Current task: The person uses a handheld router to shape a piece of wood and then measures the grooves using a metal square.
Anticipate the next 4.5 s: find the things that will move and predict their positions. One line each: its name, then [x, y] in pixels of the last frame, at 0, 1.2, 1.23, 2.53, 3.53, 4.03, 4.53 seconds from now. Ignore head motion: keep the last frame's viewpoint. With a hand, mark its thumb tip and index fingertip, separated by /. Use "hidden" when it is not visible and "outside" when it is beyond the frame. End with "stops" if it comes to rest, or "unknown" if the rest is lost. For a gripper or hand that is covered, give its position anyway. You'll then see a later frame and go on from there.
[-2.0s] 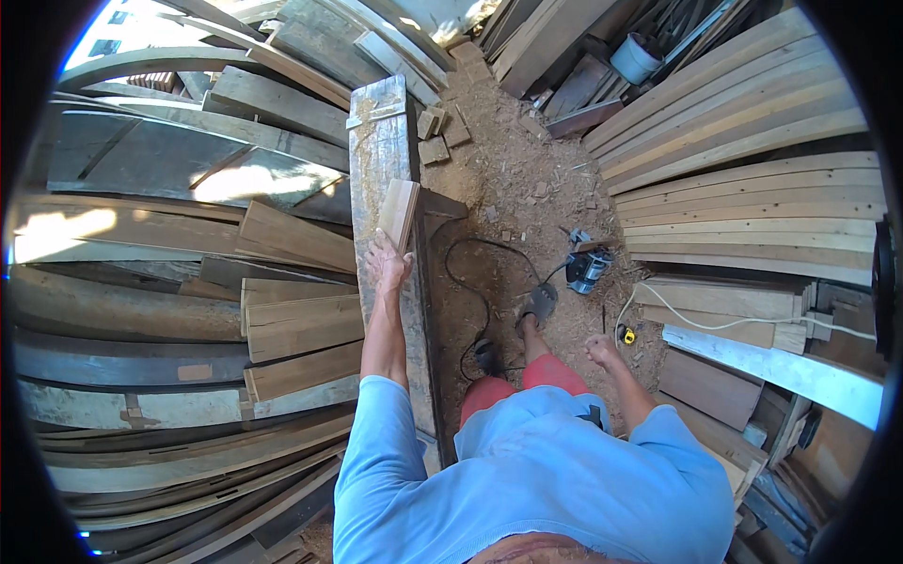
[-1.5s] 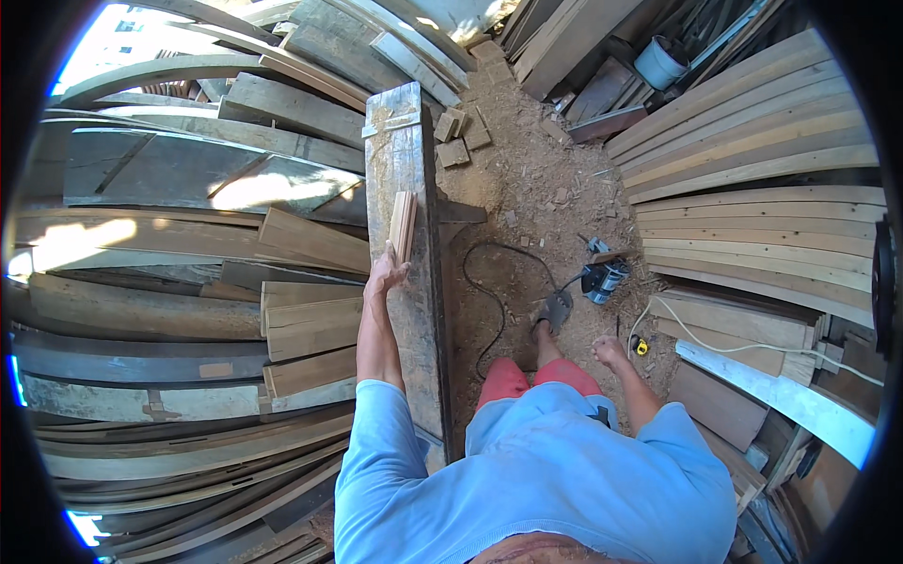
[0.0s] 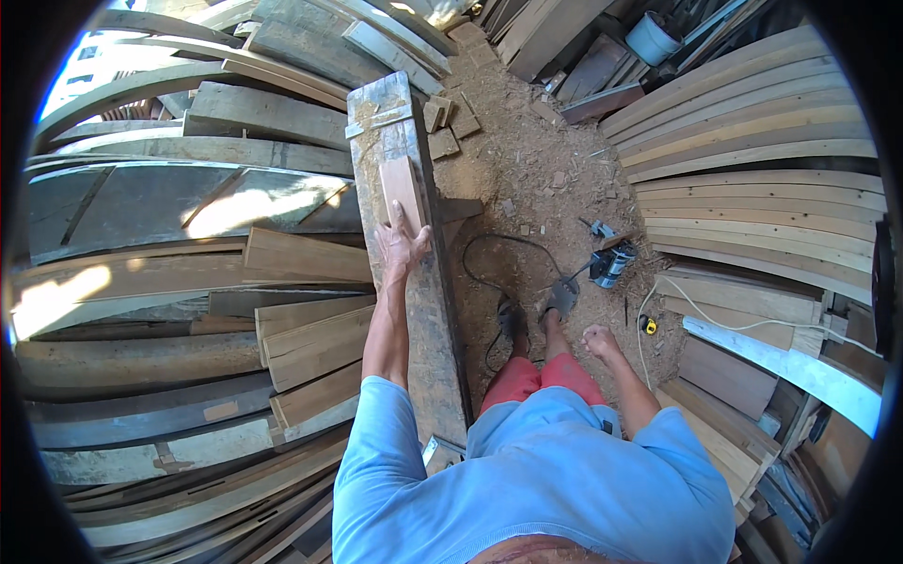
short grooved wooden block: [402, 197] [383, 160] [383, 159] [404, 161] [409, 159] stops
blue-grey handheld router: [610, 259] [616, 261] [615, 263] [567, 175] [541, 196] [539, 198] [509, 176]
left hand: [427, 230]/[392, 203] [375, 172]/[363, 154] [379, 171]/[367, 152] [405, 172]/[391, 152] [413, 174]/[398, 152] [413, 174]/[398, 152] [410, 165]/[391, 153]
right hand: [585, 335]/[583, 336] [600, 277]/[594, 270] [601, 278]/[596, 271] [577, 254]/[584, 223] [549, 194]/[549, 204] [544, 201]/[546, 208] [520, 229]/[523, 213]

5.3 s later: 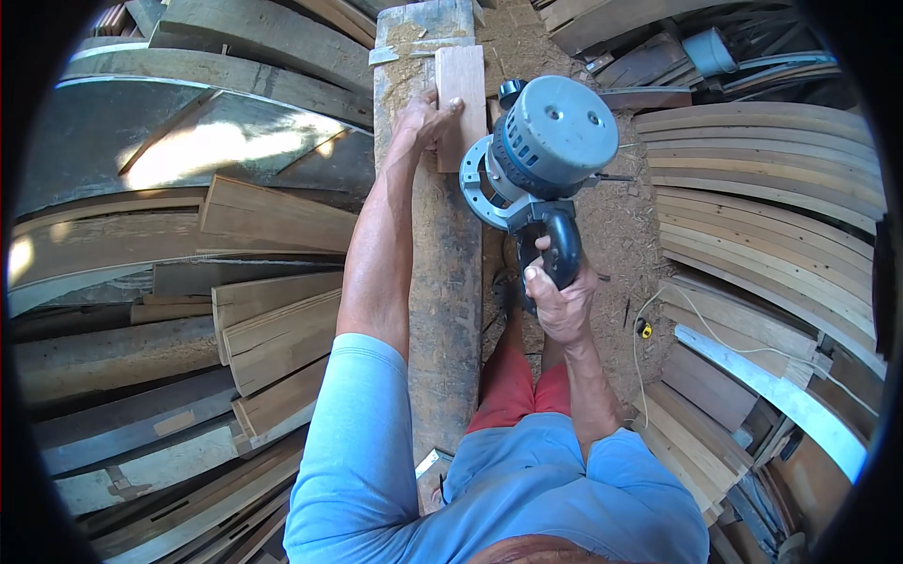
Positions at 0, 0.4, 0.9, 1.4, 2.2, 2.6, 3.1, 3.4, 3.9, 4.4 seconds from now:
short grooved wooden block: [461, 106] [466, 104] [471, 100] [476, 95] [475, 92] [475, 91] [473, 89] [474, 92] [471, 86] [468, 81]
blue-grey handheld router: [542, 162] [518, 191] [522, 187] [525, 184] [519, 173] [519, 168] [515, 159] [516, 170] [513, 148] [510, 137]
right hand: [532, 269]/[541, 245] [486, 290]/[499, 278] [483, 284]/[494, 269] [482, 281]/[493, 265] [478, 273]/[488, 256] [478, 269]/[487, 253] [477, 261]/[487, 245] [475, 271]/[485, 254] [474, 251]/[485, 237] [474, 244]/[484, 230]

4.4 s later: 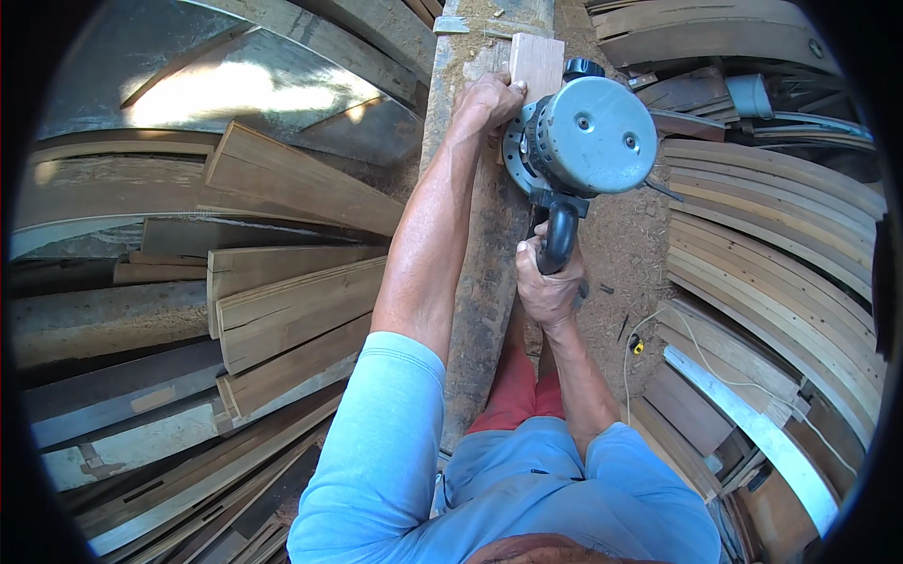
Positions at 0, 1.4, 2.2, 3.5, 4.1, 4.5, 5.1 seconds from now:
short grooved wooden block: [535, 73] [572, 153] [621, 211] [610, 226] [582, 219] [547, 224] [522, 220]
blue-grey handheld router: [581, 144] [622, 333] [609, 322] stops
left hand: [521, 86]/[510, 88] [571, 160]/[572, 147] [627, 221]/[623, 199] [608, 214]/[614, 223] [579, 210]/[586, 215] [539, 206]/[549, 211] [504, 191]/[526, 199]
right hand: [524, 248]/[536, 234] [627, 341]/[625, 351] [615, 334]/[614, 346] [612, 335]/[611, 346] stops

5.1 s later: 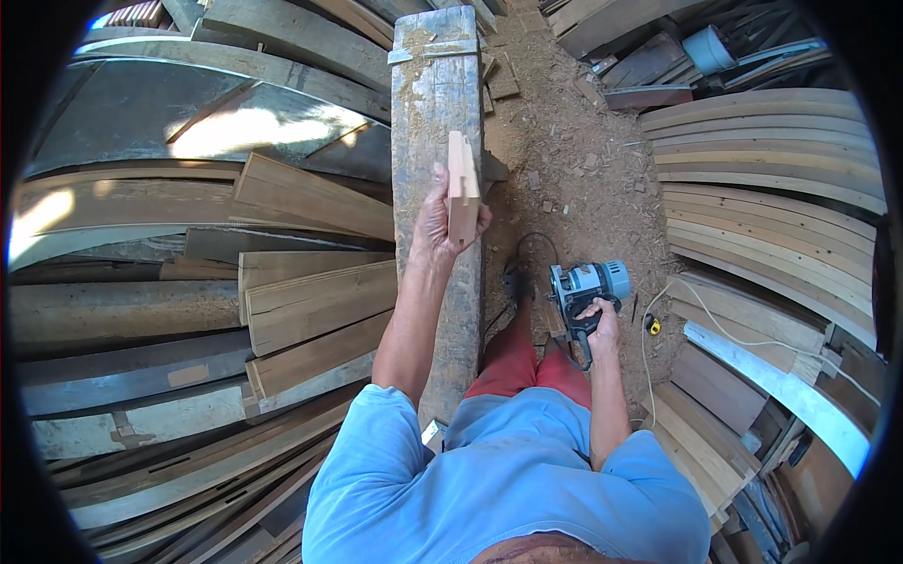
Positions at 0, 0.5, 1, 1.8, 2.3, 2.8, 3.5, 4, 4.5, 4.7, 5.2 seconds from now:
short grooved wooden block: [463, 188] [474, 183] [477, 183] [471, 112] [474, 101] [479, 99] [480, 81] [475, 80] [470, 72] stops
blue-grey handheld router: [588, 290] [590, 290] [587, 290] [583, 240] [575, 146] [530, 146] [513, 120] [512, 111] [513, 98] [512, 93] [509, 79]
left hand: [443, 167]/[464, 171] [455, 170]/[460, 169] [459, 177]/[456, 158] [492, 138]/[459, 102] [476, 99]/[450, 83] [476, 95]/[457, 84] [469, 93]/[461, 88] [437, 99]/[459, 105] [443, 111]/[458, 104] stops
right hand: [598, 298]/[598, 303] [599, 297]/[600, 304] [597, 297]/[598, 303] [584, 273]/[587, 264] [577, 234]/[582, 213] [507, 245]/[517, 226] [482, 210]/[492, 197] [482, 199]/[492, 186] [487, 186]/[493, 172] [487, 180]/[493, 167] [484, 166]/[493, 153]

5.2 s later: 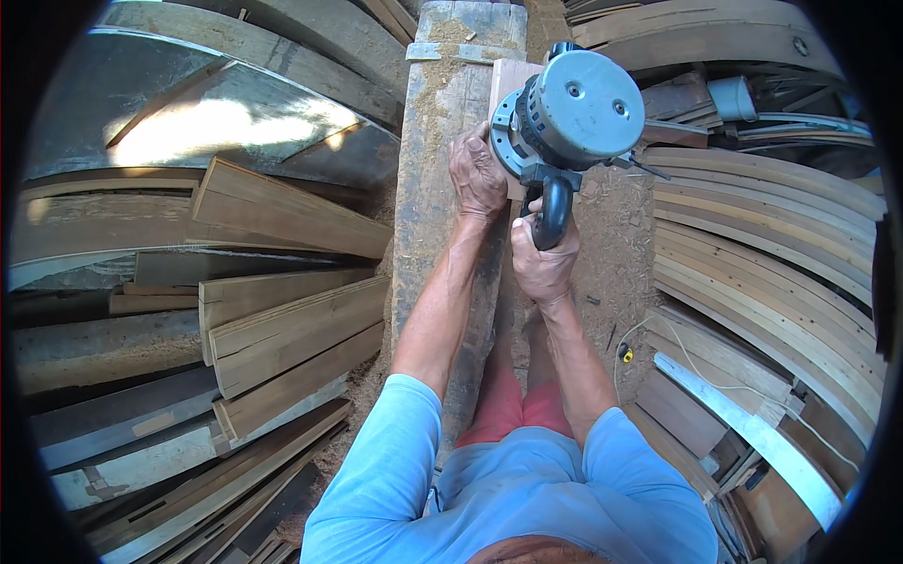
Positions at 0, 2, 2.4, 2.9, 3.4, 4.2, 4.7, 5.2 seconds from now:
short grooved wooden block: [509, 87] [511, 133] [512, 130] [501, 129] [480, 129] [476, 123] [574, 191] [598, 364]
blue-grey handheld router: [570, 120] [568, 55] [572, 36] [640, 158] [610, 231] [593, 253] stops
left hand: [478, 137]/[489, 127] [497, 141]/[488, 128] [494, 141]/[485, 128] [479, 142]/[472, 131] [464, 137]/[451, 116] [491, 149]/[448, 115] [581, 226]/[558, 184] [588, 394]/[580, 325]
right hand: [520, 223]/[532, 209] [532, 143]/[543, 132] [557, 101]/[565, 90] [647, 171]/[647, 178] [619, 226]/[620, 232] [580, 283]/[575, 283] [619, 325]/[616, 321] [616, 330]/[613, 321]

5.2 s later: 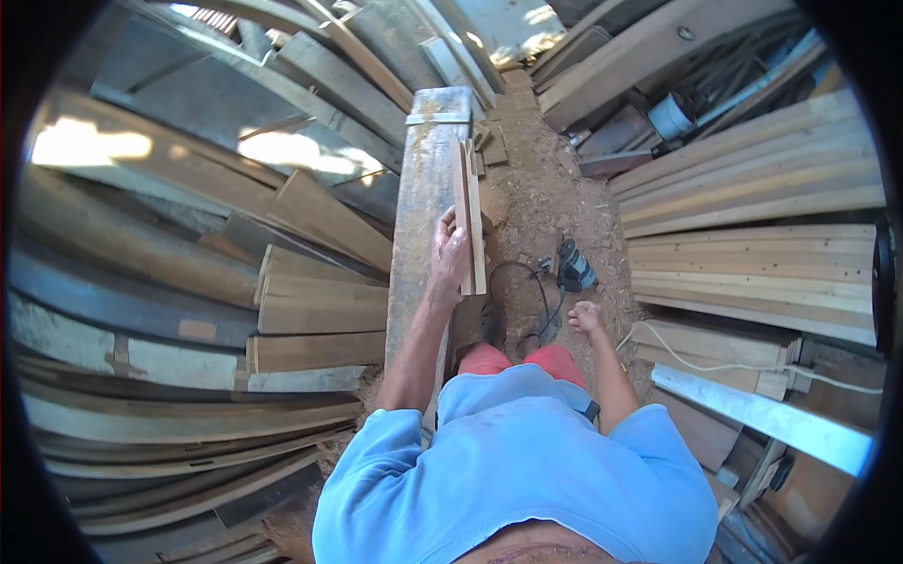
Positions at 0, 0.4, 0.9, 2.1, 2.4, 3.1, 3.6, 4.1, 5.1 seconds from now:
short grooved wooden block: [468, 217] [402, 260] [385, 378] [428, 301] [417, 301] [427, 278] [439, 261] [420, 271] [435, 257]
metal try square: [388, 441] [388, 441] [388, 441] [376, 379] [409, 305] [554, 315] [536, 258] [520, 250] [560, 241]
left hand: [459, 224]/[467, 212] [379, 268]/[402, 259] [393, 384]/[376, 374] [395, 379]/[385, 382] [452, 352]/[440, 345] [435, 295]/[415, 276] [443, 285]/[419, 254] [445, 285]/[404, 259] [439, 276]/[415, 246]
right hand: [575, 309]/[574, 304] [531, 289]/[531, 282] [464, 316]/[465, 309] [429, 297]/[453, 269] [435, 275]/[436, 274] [526, 340]/[525, 348] [514, 308]/[518, 310] [520, 269]/[529, 263] [548, 249]/[548, 257]

